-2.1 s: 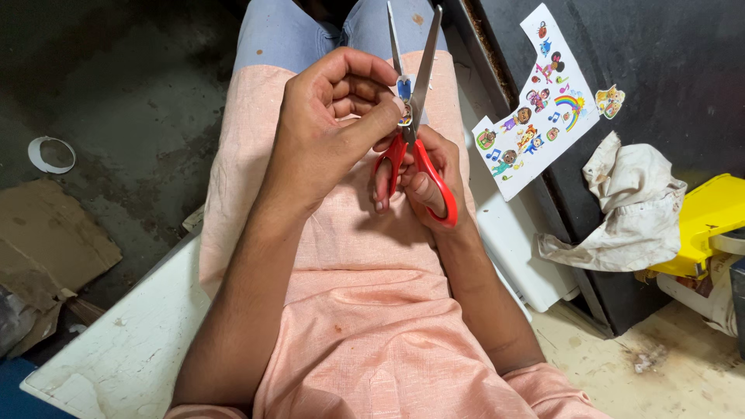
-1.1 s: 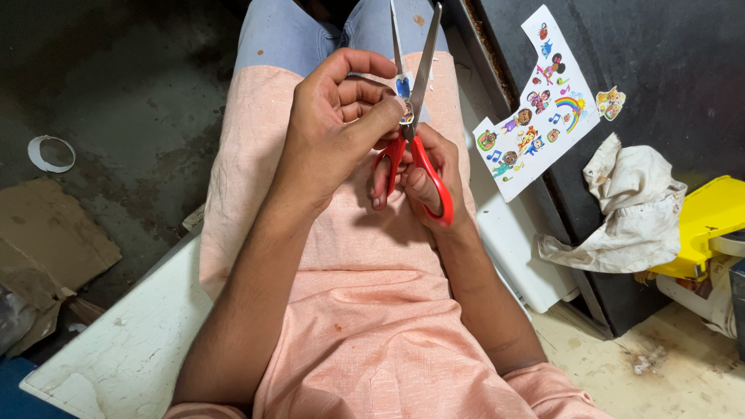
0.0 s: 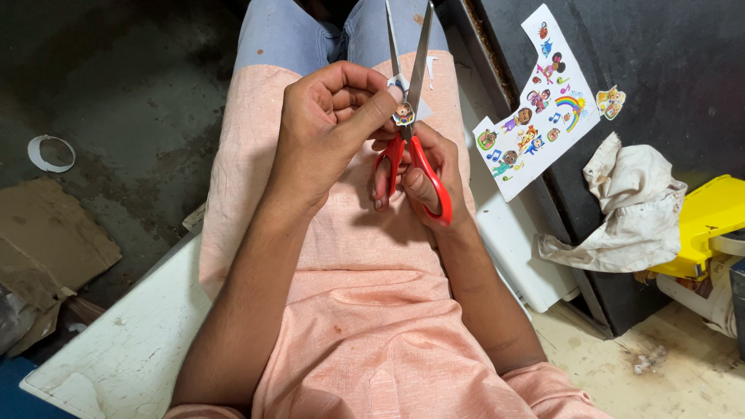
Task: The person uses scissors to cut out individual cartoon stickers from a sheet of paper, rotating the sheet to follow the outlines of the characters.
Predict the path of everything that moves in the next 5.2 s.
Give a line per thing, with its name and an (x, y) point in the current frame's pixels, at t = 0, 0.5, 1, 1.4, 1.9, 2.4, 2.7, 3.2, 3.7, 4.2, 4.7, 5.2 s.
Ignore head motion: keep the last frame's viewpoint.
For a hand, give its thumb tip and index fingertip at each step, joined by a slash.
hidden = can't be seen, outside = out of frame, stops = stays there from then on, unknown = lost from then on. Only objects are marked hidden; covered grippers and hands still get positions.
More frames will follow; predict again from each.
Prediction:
red-handled scissors: (406, 128) (405, 128) (405, 127) (408, 134) (412, 133) (408, 137) (408, 135) (406, 129) (402, 129) (399, 137) (393, 138) (418, 118)
cartoon boy sticker in blue: (400, 101) (399, 100) (399, 101) (402, 108) (409, 111) (404, 116) (404, 114) (404, 110) (400, 108) (394, 118) (386, 118) (380, 122)
left hand: (393, 93)/(390, 90) (390, 93)/(387, 87) (390, 96)/(388, 90) (393, 100)/(395, 100) (396, 109)/(397, 109) (389, 114)/(392, 116) (388, 112)/(392, 114) (391, 110)/(394, 113) (386, 111)/(389, 113) (382, 119)/(384, 122) (374, 115)/(376, 113) (372, 114)/(356, 119)
right hand: (416, 178)/(377, 135) (411, 179)/(378, 139) (411, 182)/(378, 142) (421, 185)/(379, 138) (441, 181)/(383, 143) (438, 187)/(381, 136) (429, 186)/(387, 138) (423, 182)/(384, 138) (412, 184)/(380, 145) (410, 191)/(381, 147) (397, 193)/(376, 159) (423, 157)/(396, 128)

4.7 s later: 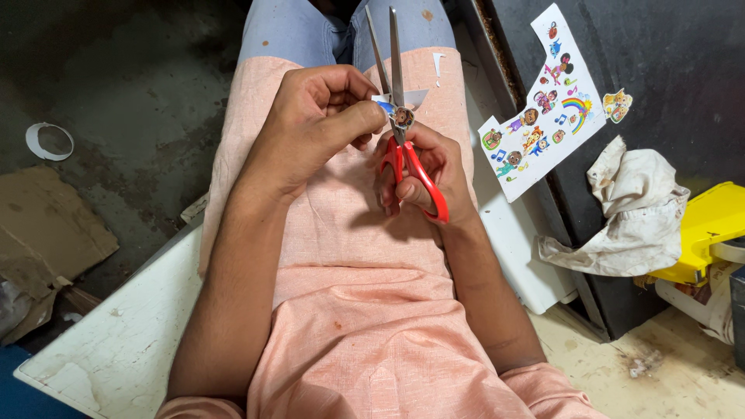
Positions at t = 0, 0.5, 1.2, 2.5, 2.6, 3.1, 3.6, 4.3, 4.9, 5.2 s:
red-handled scissors: (399, 134) (425, 115) (411, 122) (404, 121) (405, 121) (403, 121) (400, 122) stops
cartoon boy sticker in blue: (393, 113) (388, 117) (395, 98) (385, 90) (387, 84) (377, 77) (389, 78) (389, 77) (381, 74) (378, 74)
left hand: (381, 110)/(383, 108) (380, 109)/(363, 113) (391, 90)/(392, 91) (380, 85)/(378, 86) (379, 82)/(379, 78) (375, 77)/(373, 62) (375, 76)/(381, 58) (378, 78)/(381, 58) (374, 83)/(382, 57) (372, 84)/(379, 59)
right hand: (402, 190)/(381, 155) (430, 154)/(402, 124) (406, 169)/(386, 135) (396, 168)/(386, 139) (397, 167)/(386, 139) (395, 166)/(382, 139) (395, 170)/(379, 139) (393, 173)/(378, 141) (389, 171)/(379, 140) (387, 172)/(380, 140)

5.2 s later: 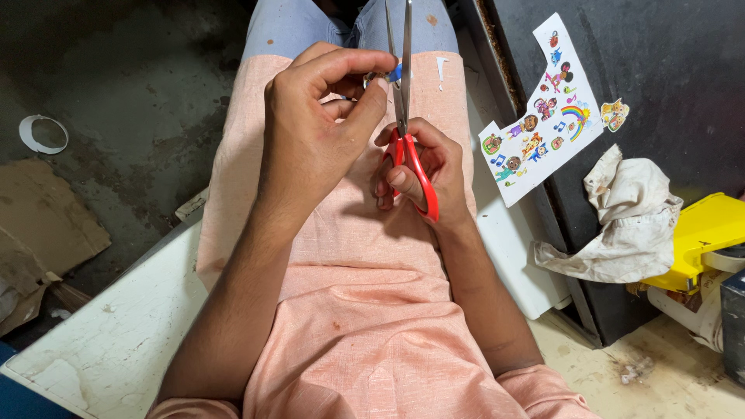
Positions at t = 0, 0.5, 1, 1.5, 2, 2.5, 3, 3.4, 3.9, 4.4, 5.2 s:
cartoon boy sticker in blue: (388, 74) (385, 74) (393, 76) (392, 74) (399, 77) (399, 77) (397, 77) (398, 83) (404, 89) (406, 93) (401, 97)
left hand: (381, 85)/(389, 59) (381, 80)/(378, 32) (385, 72)/(382, 41) (383, 75)/(383, 43) (391, 78)/(388, 60) (390, 78)/(388, 63) (389, 80)/(386, 68) (386, 84)/(378, 78) (392, 97)/(384, 92) (398, 100)/(390, 92) (399, 107)/(390, 74)
right hand: (392, 173)/(384, 141) (390, 180)/(381, 145) (394, 183)/(381, 148) (397, 183)/(381, 148) (412, 181)/(385, 143) (410, 181)/(385, 143) (407, 180)/(386, 143) (423, 182)/(386, 143) (429, 184)/(389, 144) (437, 182)/(394, 127) (423, 180)/(388, 132)

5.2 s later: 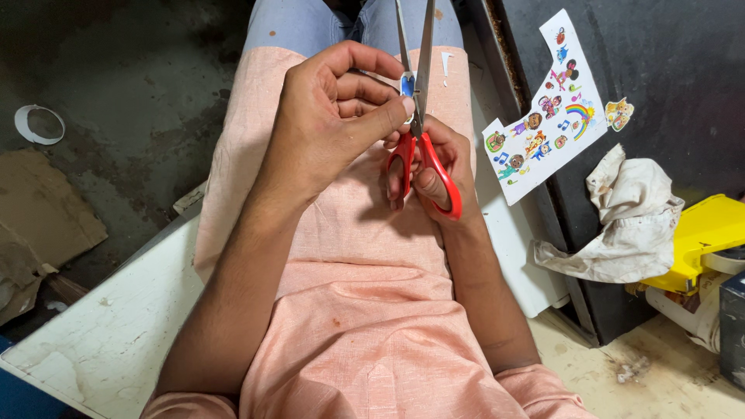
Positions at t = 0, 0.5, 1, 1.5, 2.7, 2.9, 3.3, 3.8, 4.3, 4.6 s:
cartoon boy sticker in blue: (407, 94) (402, 99) (403, 98) (401, 94) (403, 86) (403, 84) (405, 86) (402, 84) (404, 89) (398, 83)
left hand: (406, 104)/(397, 71) (399, 87)/(395, 76) (397, 88)/(393, 74) (397, 83)/(393, 70) (397, 93)/(400, 71) (396, 94)/(400, 72) (401, 92)/(403, 73) (396, 92)/(399, 74) (400, 96)/(398, 74) (394, 89)/(398, 69)
right hand: (427, 178)/(392, 129) (421, 176)/(387, 138) (416, 175)/(387, 137) (407, 173)/(386, 134) (427, 176)/(389, 134) (422, 178)/(387, 135) (425, 175)/(387, 136) (419, 175)/(385, 136) (422, 172)/(386, 135) (416, 173)/(384, 134)

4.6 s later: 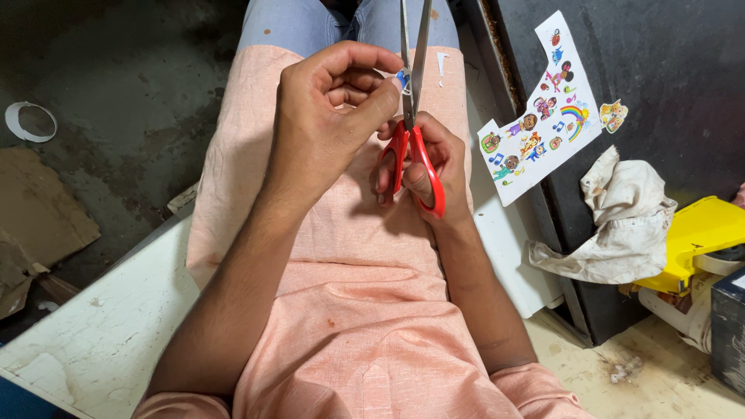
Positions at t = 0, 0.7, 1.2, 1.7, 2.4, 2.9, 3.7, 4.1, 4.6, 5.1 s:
red-handled scissors: (410, 120) (406, 125) (406, 125) (405, 126) (399, 122) (460, 96) (479, 122) (450, 132) stops
cartoon boy sticker in blue: (400, 81) (381, 77) (381, 79) (380, 81) (376, 70) (449, 56) (517, 81) (507, 78) (500, 82) (499, 83)
left hand: (396, 88)/(401, 68) (384, 79)/(386, 55) (388, 79)/(380, 55) (384, 79)/(377, 54) (380, 72)/(368, 45) (440, 61)/(427, 34) (500, 78)/(480, 35) (487, 77)/(475, 47) (482, 82)/(469, 52) (480, 82)/(468, 53)
right hand: (418, 172)/(386, 133) (409, 177)/(383, 141) (411, 177)/(383, 138) (409, 179)/(383, 139) (386, 177)/(380, 141) (462, 141)/(422, 119) (473, 158)/(442, 128) (445, 178)/(419, 142) stops

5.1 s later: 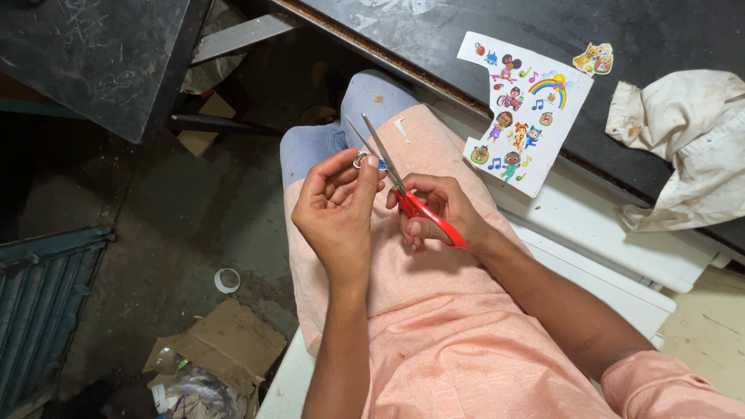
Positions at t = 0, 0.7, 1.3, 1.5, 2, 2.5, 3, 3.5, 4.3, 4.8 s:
red-handled scissors: (400, 189) (400, 186) (401, 182) (403, 180) (422, 160) (424, 153) (418, 157) (455, 147) (468, 145) (457, 153)
cartoon boy sticker in blue: (370, 163) (371, 163) (376, 165) (382, 166) (392, 168) (451, 178) (614, 79) (644, 54) stops
left hand: (370, 162)/(354, 151) (369, 163)/(356, 158) (374, 166)/(358, 167) (379, 168)/(365, 168) (388, 170)/(377, 151) (457, 181)/(432, 136) (635, 68)/(620, 31) (436, 41)/(428, 31) (475, 59)/(459, 15) (470, 89)/(459, 54)
right hand: (408, 228)/(392, 205) (409, 228)/(391, 203) (410, 226)/(392, 202) (415, 221)/(394, 200) (450, 178)/(400, 180) (435, 174)/(407, 171) (430, 198)/(408, 203) (470, 151)/(417, 161) (495, 168)/(434, 162) (475, 161)/(419, 156)

